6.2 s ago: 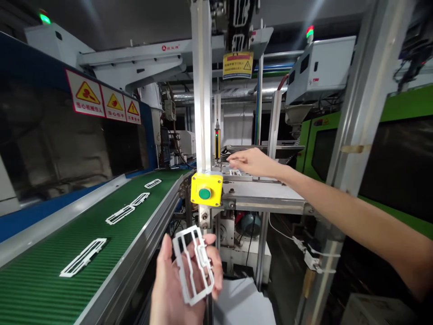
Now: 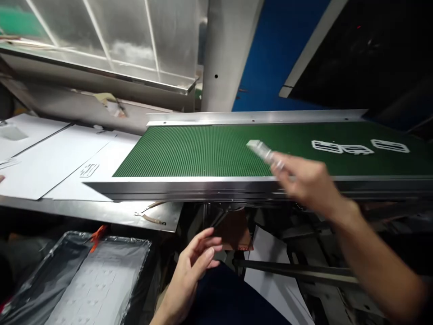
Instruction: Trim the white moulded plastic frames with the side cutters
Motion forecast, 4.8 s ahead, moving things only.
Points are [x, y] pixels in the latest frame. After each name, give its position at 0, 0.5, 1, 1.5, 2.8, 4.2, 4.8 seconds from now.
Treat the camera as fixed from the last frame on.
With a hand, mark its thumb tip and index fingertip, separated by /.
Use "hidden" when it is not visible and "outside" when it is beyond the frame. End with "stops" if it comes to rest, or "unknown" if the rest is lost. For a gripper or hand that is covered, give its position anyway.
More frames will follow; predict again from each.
white plastic frame: [265, 154] [126, 302] outside [124, 306] [162, 287] [176, 271] [172, 262]
side cutters with tan handles: [150, 214] [150, 214] [150, 214] [163, 230] [187, 232] [194, 239] [200, 236]
left hand: [216, 246]/[215, 229] [120, 279]/[129, 267] outside/[111, 293] [99, 296]/[126, 272] [144, 270]/[166, 257] [157, 275]/[159, 266] [165, 277]/[159, 270]
right hand: [275, 170]/[266, 153] [161, 241]/[162, 240] [153, 226]/[153, 207] [166, 234]/[162, 240] [183, 254]/[187, 247] [188, 264]/[191, 257] [186, 264]/[189, 253]

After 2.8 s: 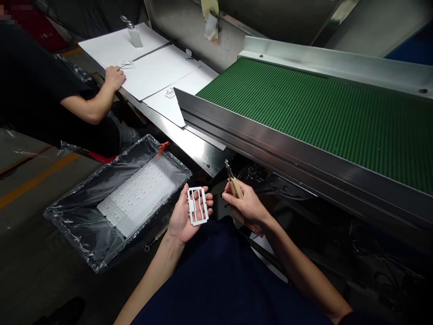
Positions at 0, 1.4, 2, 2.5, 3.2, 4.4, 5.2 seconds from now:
white plastic frame: [198, 206] [211, 203] [211, 195] [216, 199] [212, 227] [208, 235] [210, 237]
side cutters with tan handles: [233, 181] [236, 191] [245, 193] [250, 192] [233, 208] [232, 219] [236, 222]
left hand: [190, 186]/[208, 188] [197, 196]/[200, 191] [200, 201]/[198, 194] [205, 210]/[204, 201] [218, 212]/[222, 210] [210, 217]/[204, 224] [214, 220]/[210, 226]
right hand: [223, 195]/[228, 193] [223, 206]/[226, 203] [224, 205]/[228, 199] [228, 201]/[233, 198] [218, 225]/[223, 220] [228, 231]/[228, 222] [254, 225]/[249, 221]

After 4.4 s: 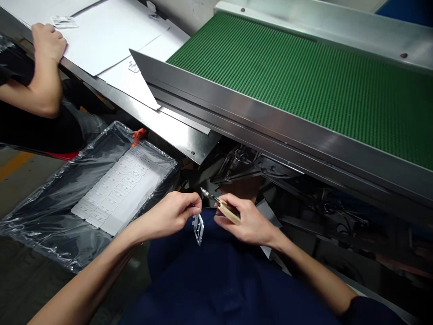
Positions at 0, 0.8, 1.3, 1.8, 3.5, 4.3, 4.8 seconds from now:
white plastic frame: [198, 227] [200, 230] [202, 225] hidden [199, 218] hidden hidden
side cutters with tan handles: [222, 207] [226, 209] [258, 200] outside [235, 203] outside outside
left hand: [198, 209]/[192, 217] [203, 212]/[199, 219] [216, 201]/[209, 214] unknown
right hand: [218, 220]/[218, 211] [244, 210]/[239, 206] [265, 216]/[265, 207] outside [246, 208]/[240, 203] outside outside

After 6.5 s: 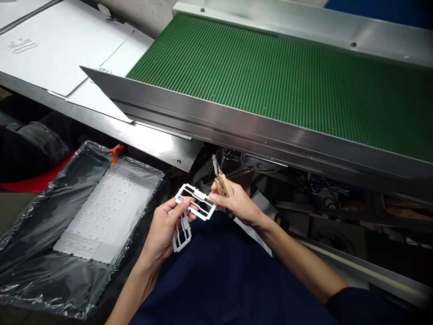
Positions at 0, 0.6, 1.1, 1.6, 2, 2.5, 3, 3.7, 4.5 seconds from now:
white plastic frame: [181, 232] [166, 224] [170, 225] [171, 226] [171, 227] [170, 239] [169, 240] [168, 240] [171, 234]
white plastic frame: [196, 201] [199, 205] [200, 205] [201, 206] [200, 206] [202, 212] [196, 210] [195, 208] [198, 206]
side cutters with tan handles: [221, 179] [221, 180] [223, 180] [222, 180] [222, 180] [227, 179] [235, 184] stops
left hand: [192, 199]/[195, 200] [187, 198]/[184, 197] [190, 198]/[185, 198] [189, 199]/[185, 199] [189, 200]/[184, 200] [191, 210]/[187, 194] [187, 208]/[178, 194] [190, 213]/[178, 192] [188, 210]/[181, 191]
right hand: [209, 198]/[213, 191] [211, 195]/[215, 194] [214, 193]/[217, 196] [212, 194]/[216, 197] [213, 196]/[215, 195] [218, 202]/[217, 193] [221, 216]/[223, 199] [220, 212]/[221, 199] [218, 211]/[221, 195]

